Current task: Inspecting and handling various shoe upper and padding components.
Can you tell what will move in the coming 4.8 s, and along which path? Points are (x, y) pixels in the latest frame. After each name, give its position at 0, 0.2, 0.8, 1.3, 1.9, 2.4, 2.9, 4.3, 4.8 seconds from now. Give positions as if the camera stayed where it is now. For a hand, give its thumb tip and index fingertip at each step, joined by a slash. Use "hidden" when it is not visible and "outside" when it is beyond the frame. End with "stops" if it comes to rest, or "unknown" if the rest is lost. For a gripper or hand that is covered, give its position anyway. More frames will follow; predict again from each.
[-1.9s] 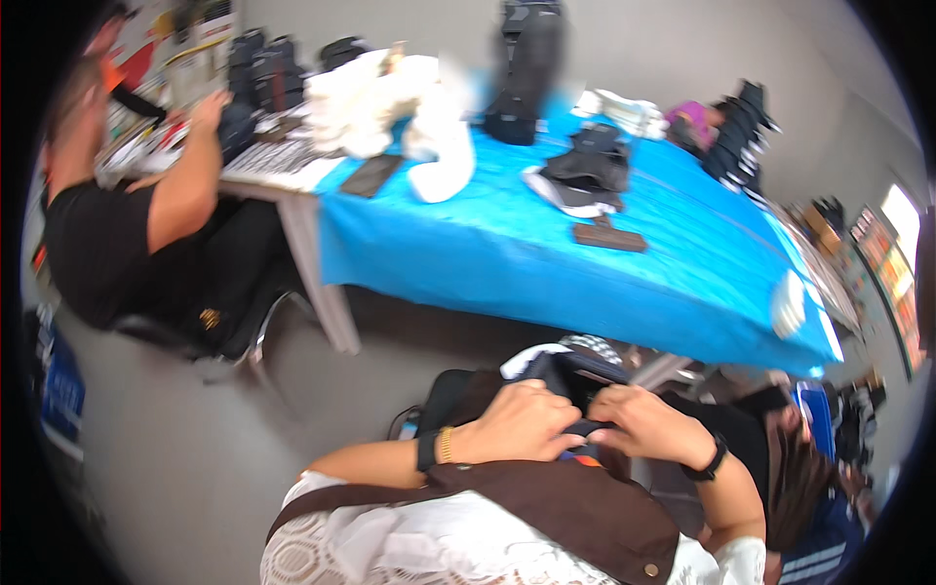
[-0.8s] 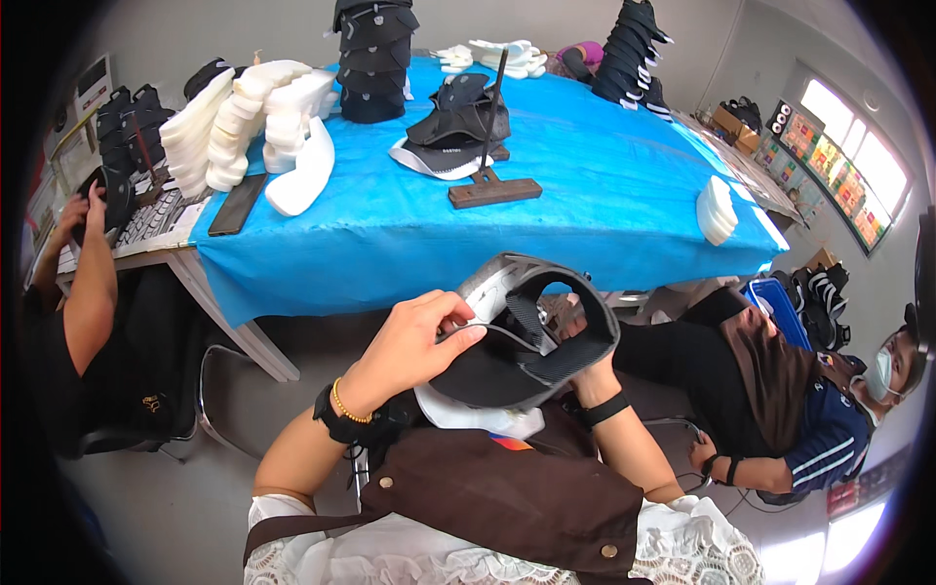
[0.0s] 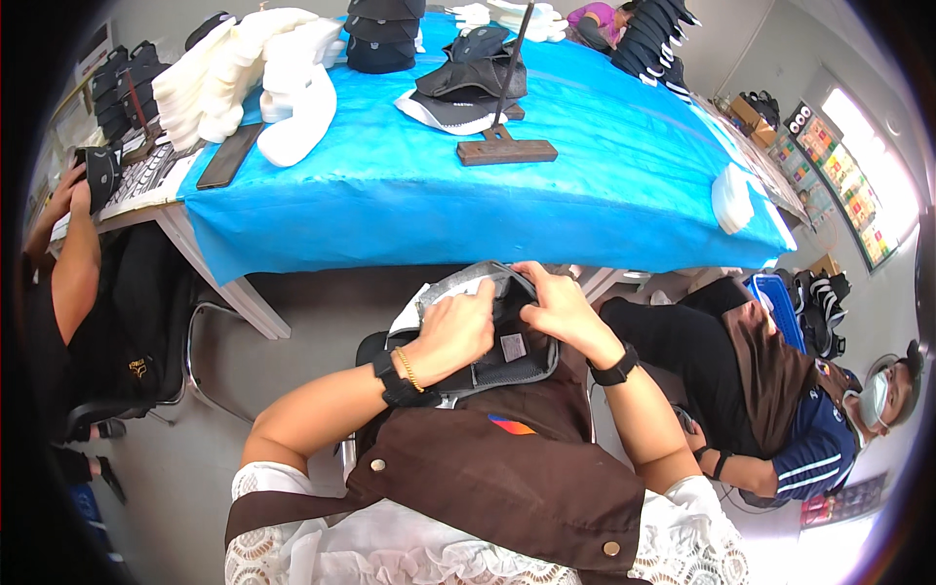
dark shoe upper with white toe edge: (483, 336) (471, 337) (471, 346) (471, 344) (473, 344) (468, 343) (467, 339) (460, 343) (465, 348)
left hand: (482, 309)/(481, 292) (463, 281)/(459, 271) (478, 301)/(481, 289) (489, 287)/(483, 276) (494, 291)/(470, 278) (432, 305)/(428, 297) (453, 322)/(442, 324) (443, 286)/(425, 297) (461, 310)/(444, 303)
right hand: (525, 304)/(519, 265) (542, 318)/(526, 280) (541, 328)/(526, 292) (523, 317)/(525, 286) (523, 320)/(526, 295) (527, 316)/(525, 301) (528, 311)/(527, 300) (527, 312)/(517, 297) (531, 334)/(519, 317)

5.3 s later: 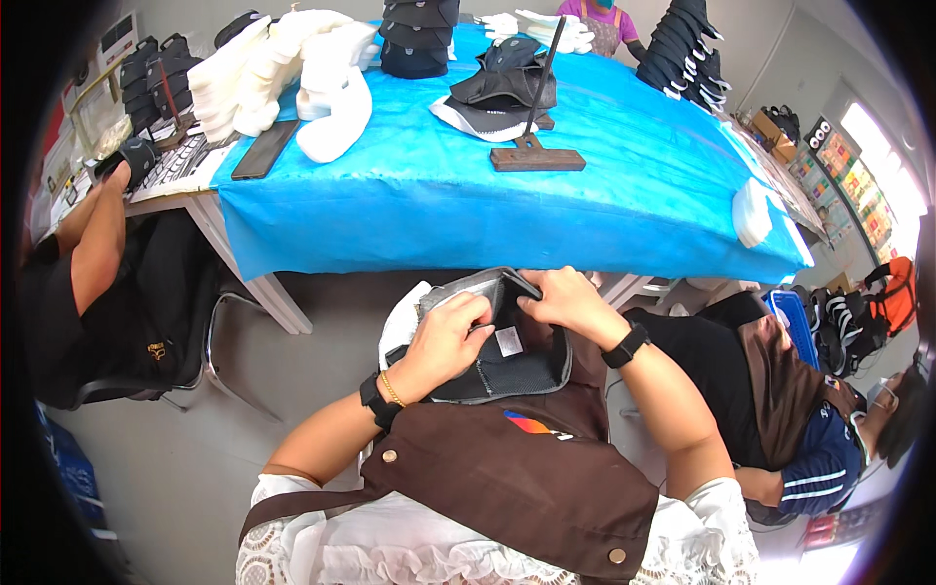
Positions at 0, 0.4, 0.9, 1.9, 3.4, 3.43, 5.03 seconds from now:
dark shoe upper with white toe edge: (486, 339) (487, 341) (493, 351) (489, 347) (475, 287) (469, 286) (502, 266)
left hand: (490, 329)/(483, 318) (489, 310)/(469, 293) (491, 303)/(473, 302) (464, 298)/(446, 301) (492, 334)/(490, 307) (516, 353)/(513, 309) (525, 316)/(527, 304)
right hand: (518, 296)/(530, 285) (524, 293)/(539, 285) (535, 321)/(550, 310) (517, 298)/(541, 302) (537, 267)/(562, 219) (532, 268)/(560, 215) (605, 252)/(604, 271)

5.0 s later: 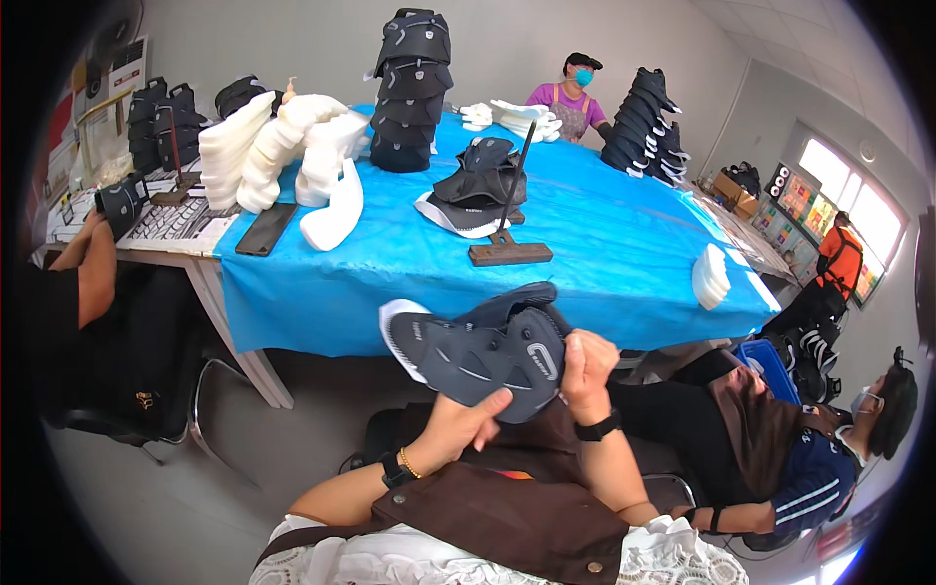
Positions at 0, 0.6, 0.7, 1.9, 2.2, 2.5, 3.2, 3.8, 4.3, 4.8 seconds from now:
dark shoe upper with white toe edge: (483, 351) (501, 373) (499, 382) (511, 377) (542, 399) (536, 415) (531, 408) (556, 397) (543, 403) (559, 402)
left hand: (504, 393)/(505, 383) (513, 428)/(508, 364) (500, 420)/(507, 376) (562, 412)/(527, 427) (531, 371)/(517, 392) (514, 375)/(486, 399) (540, 417)/(507, 430) (528, 408)/(508, 392) (507, 445)/(501, 423) (494, 460)/(471, 426)
right hand: (571, 334)/(571, 351) (508, 408)/(518, 406) (514, 407)/(526, 407) (550, 364)/(539, 391) (576, 366)/(567, 395) (557, 398)/(546, 424) (523, 377)/(502, 378) (528, 360)/(526, 353) (483, 386)/(499, 357) (504, 385)/(511, 369)

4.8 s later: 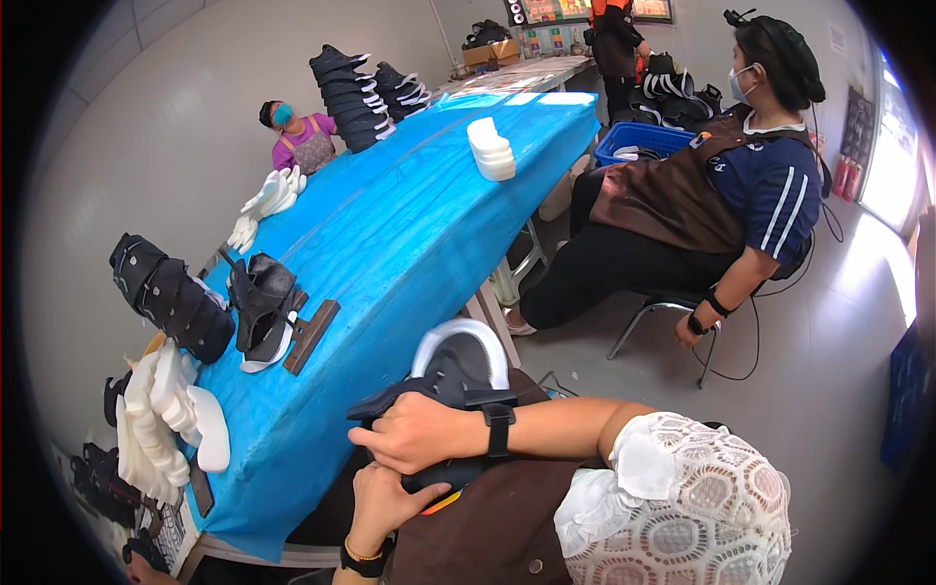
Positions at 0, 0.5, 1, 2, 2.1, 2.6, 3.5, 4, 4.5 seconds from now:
dark shoe upper with white toe edge: (439, 402) (368, 418) (389, 433) (395, 451) (395, 449) (385, 461) outside (74, 310) (101, 248)
left hand: (447, 484)/(409, 478) (411, 469)/(397, 469) (456, 474)/(432, 442) (413, 450)/(412, 446) (413, 451)/(410, 444) (395, 467)/(404, 466) outside (94, 343)/(83, 348) (101, 232)/(84, 239)
right hand: (377, 443)/(364, 431) (406, 405)/(400, 401) (399, 404)/(409, 393) (384, 423)/(396, 412) (385, 418)/(399, 409) (421, 467)/(433, 460) (324, 482)/(319, 487) (353, 275)/(351, 289) (360, 287)/(355, 296)

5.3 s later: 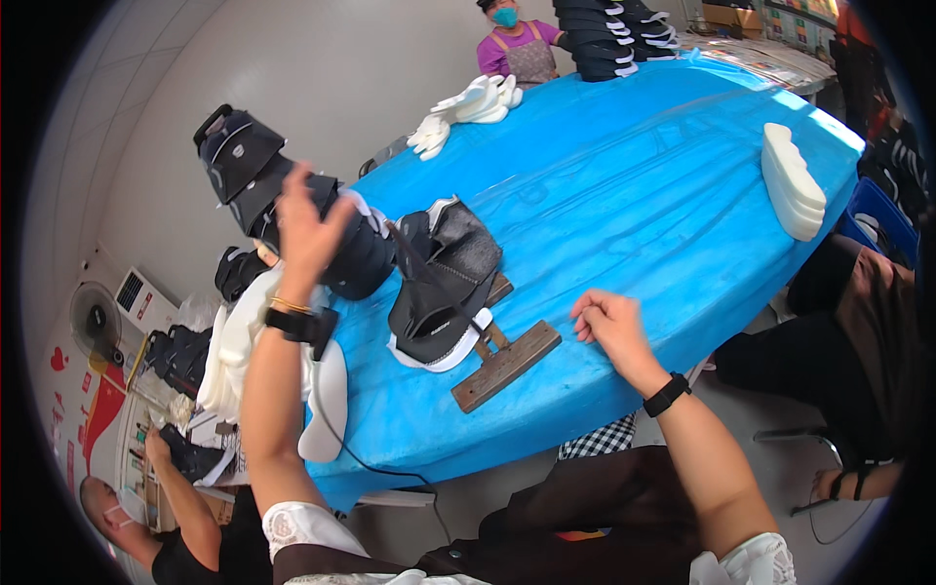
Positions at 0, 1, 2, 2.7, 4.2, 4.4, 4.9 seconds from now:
dark shoe upper with white toe edge: (442, 284) (285, 343) (561, 519) (570, 538) (539, 526) (526, 530) (614, 482)
white foam padding piece: (325, 402) (325, 402) (321, 405) (537, 508) (546, 565) (554, 570) (623, 481)
left hand: (342, 196)/(302, 163) (281, 371)/(210, 351) (331, 429)/(307, 428) (486, 566)/(464, 559) outside/(478, 561) (536, 581)/(506, 560) (598, 525)/(605, 466)
right hand: (583, 303)/(571, 314) (599, 298)/(584, 299) (595, 553)/(605, 545) (609, 543)/(635, 479) (567, 582)/(566, 548) (570, 580)/(544, 566) (670, 491)/(670, 451)

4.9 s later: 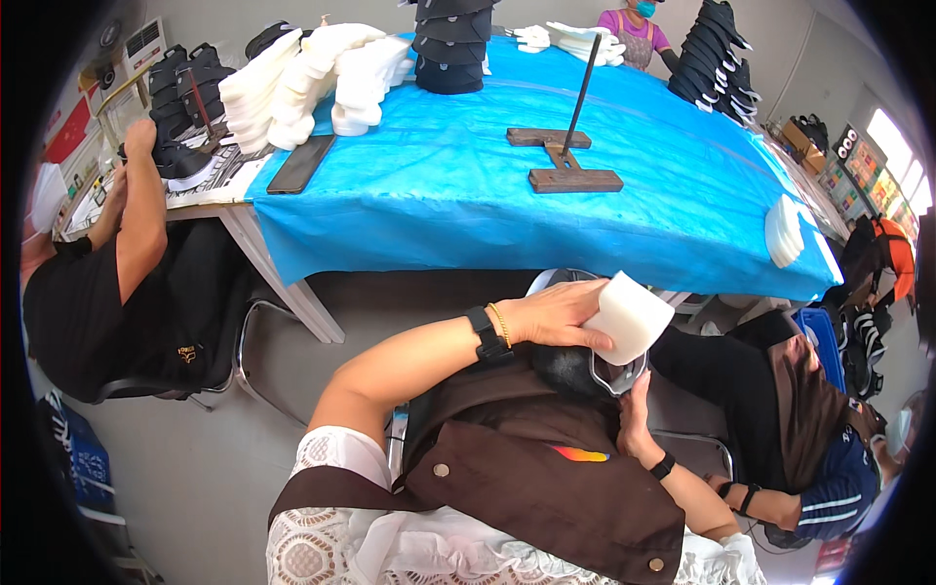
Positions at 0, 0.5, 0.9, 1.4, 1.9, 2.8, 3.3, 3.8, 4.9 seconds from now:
dark shoe upper with white toe edge: (582, 351) (607, 362) (546, 342) (535, 364) (518, 371) (506, 374) (525, 351) (530, 328) (554, 336)
white foam padding piece: (629, 317) (651, 322) (421, 296) (486, 367) (471, 385) (471, 397) (507, 380) (534, 380) (556, 408)
left hand: (610, 339)/(622, 295) (620, 369)/(646, 316) (439, 329)/(445, 284) (464, 379)/(467, 343) (462, 396)/(471, 359) (459, 405)/(476, 366) (491, 391)/(494, 352) (543, 405)/(525, 354) (534, 379)/(529, 364)
right hand: (641, 366)/(637, 345) (681, 286)/(654, 252) (579, 284)/(543, 250) (549, 300)/(522, 287) (540, 360)/(516, 308) (526, 378)/(513, 314) (564, 358)/(550, 299) (548, 373)/(558, 301) (560, 427)/(591, 334)

